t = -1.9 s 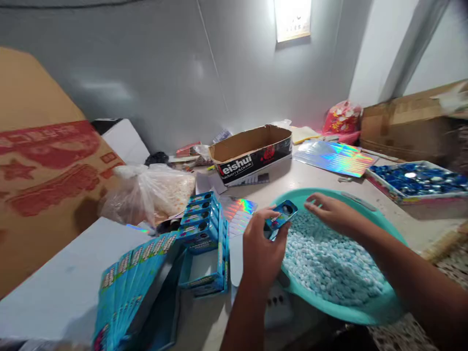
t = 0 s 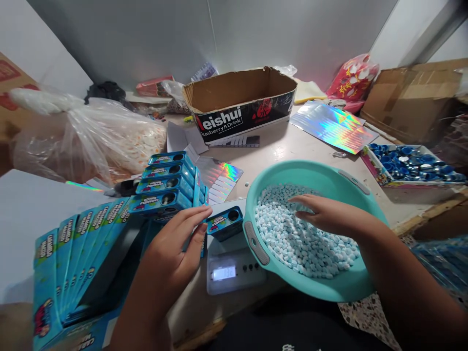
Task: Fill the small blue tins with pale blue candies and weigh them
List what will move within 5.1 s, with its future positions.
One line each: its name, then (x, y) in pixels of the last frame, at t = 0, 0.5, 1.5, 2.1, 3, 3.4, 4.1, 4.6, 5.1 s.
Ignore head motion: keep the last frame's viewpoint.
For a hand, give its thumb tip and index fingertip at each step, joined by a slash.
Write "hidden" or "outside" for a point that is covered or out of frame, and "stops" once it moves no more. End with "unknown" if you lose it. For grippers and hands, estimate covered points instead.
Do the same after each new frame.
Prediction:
left hand: (204, 229)/(215, 212) (204, 233)/(215, 216) (211, 234)/(215, 216) (205, 230)/(216, 216) (229, 217)/(236, 217) (192, 217)/(205, 205) (201, 219)/(216, 204) (206, 221)/(221, 210) (212, 229)/(224, 216)
right hand: (296, 214)/(288, 203) (293, 249)/(277, 225) (242, 212)/(234, 217) (235, 221)/(225, 219) (291, 230)/(276, 228) (284, 245)/(271, 235) (291, 242)/(290, 248) (279, 236)/(275, 224) (297, 219)/(279, 203)

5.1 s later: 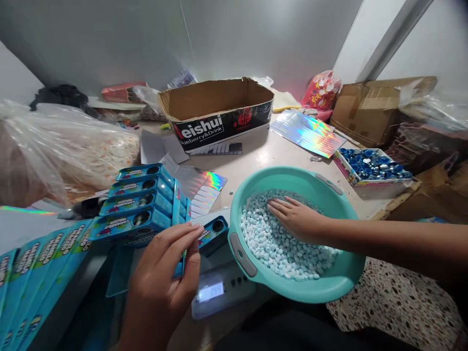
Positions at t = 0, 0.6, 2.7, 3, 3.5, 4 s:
left hand: (194, 248)/(206, 233) (213, 242)/(211, 217) (205, 248)/(206, 226) (202, 247)/(204, 226) (203, 248)/(205, 226) (208, 248)/(203, 223)
right hand: (282, 224)/(264, 210) (299, 211)/(298, 217) (223, 221)/(216, 230) (278, 237)/(271, 234) (289, 247)/(292, 258) (286, 240)/(283, 239)

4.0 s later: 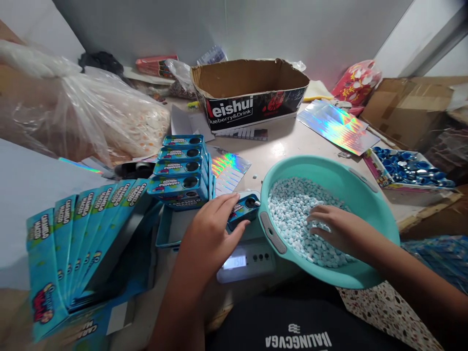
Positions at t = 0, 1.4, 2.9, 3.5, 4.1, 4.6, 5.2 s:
left hand: (244, 219)/(241, 196) (219, 212)/(229, 192) (214, 214)/(222, 193) (209, 212)/(218, 195) (217, 211)/(219, 196) stops
right hand: (312, 227)/(307, 226) (318, 230)/(317, 232) (303, 207)/(302, 213) (289, 220)/(284, 211) (304, 236)/(306, 242) (286, 205)/(281, 208) (286, 214)/(279, 207)

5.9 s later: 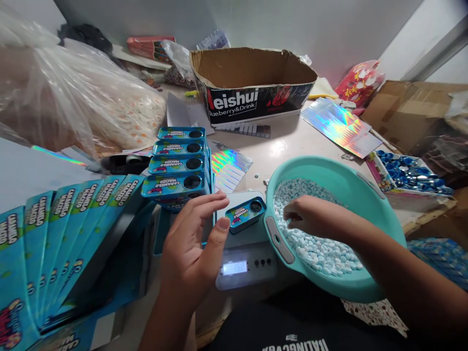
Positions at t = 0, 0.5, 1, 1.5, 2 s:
left hand: (224, 221)/(230, 206) (225, 221)/(230, 206) (226, 220)/(231, 205) (225, 222)/(230, 205) (244, 223)/(249, 201)
right hand: (291, 224)/(293, 227) (261, 203)/(251, 201) (286, 225)/(278, 213) (288, 225)/(283, 222) (273, 203)/(263, 194)

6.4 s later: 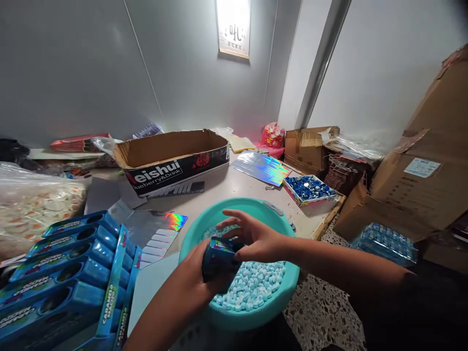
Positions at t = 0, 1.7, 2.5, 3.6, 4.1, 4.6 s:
small blue candy tin: (222, 258) (223, 234) (219, 239) (227, 237) (211, 229) (214, 231)
left hand: (232, 265)/(224, 239) (218, 244)/(215, 232) (224, 251)/(219, 233) (225, 248)/(221, 233) (213, 234)/(203, 228) (214, 237)/(206, 229)
right hand: (235, 263)/(221, 215) (251, 204)/(247, 205) unknown

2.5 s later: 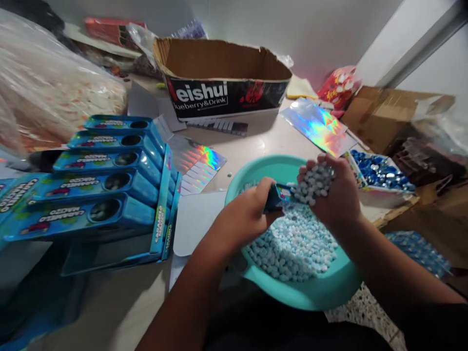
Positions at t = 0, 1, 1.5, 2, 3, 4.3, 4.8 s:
small blue candy tin: (279, 197) (287, 198) (271, 181) (273, 185) (285, 189) (286, 188) (281, 188)
left hand: (283, 212)/(279, 189) (284, 210)/(279, 190) (272, 189)/(260, 177) (272, 192)/(263, 180) (276, 202)/(286, 188) (279, 198)/(282, 190) (274, 199)/(283, 191)

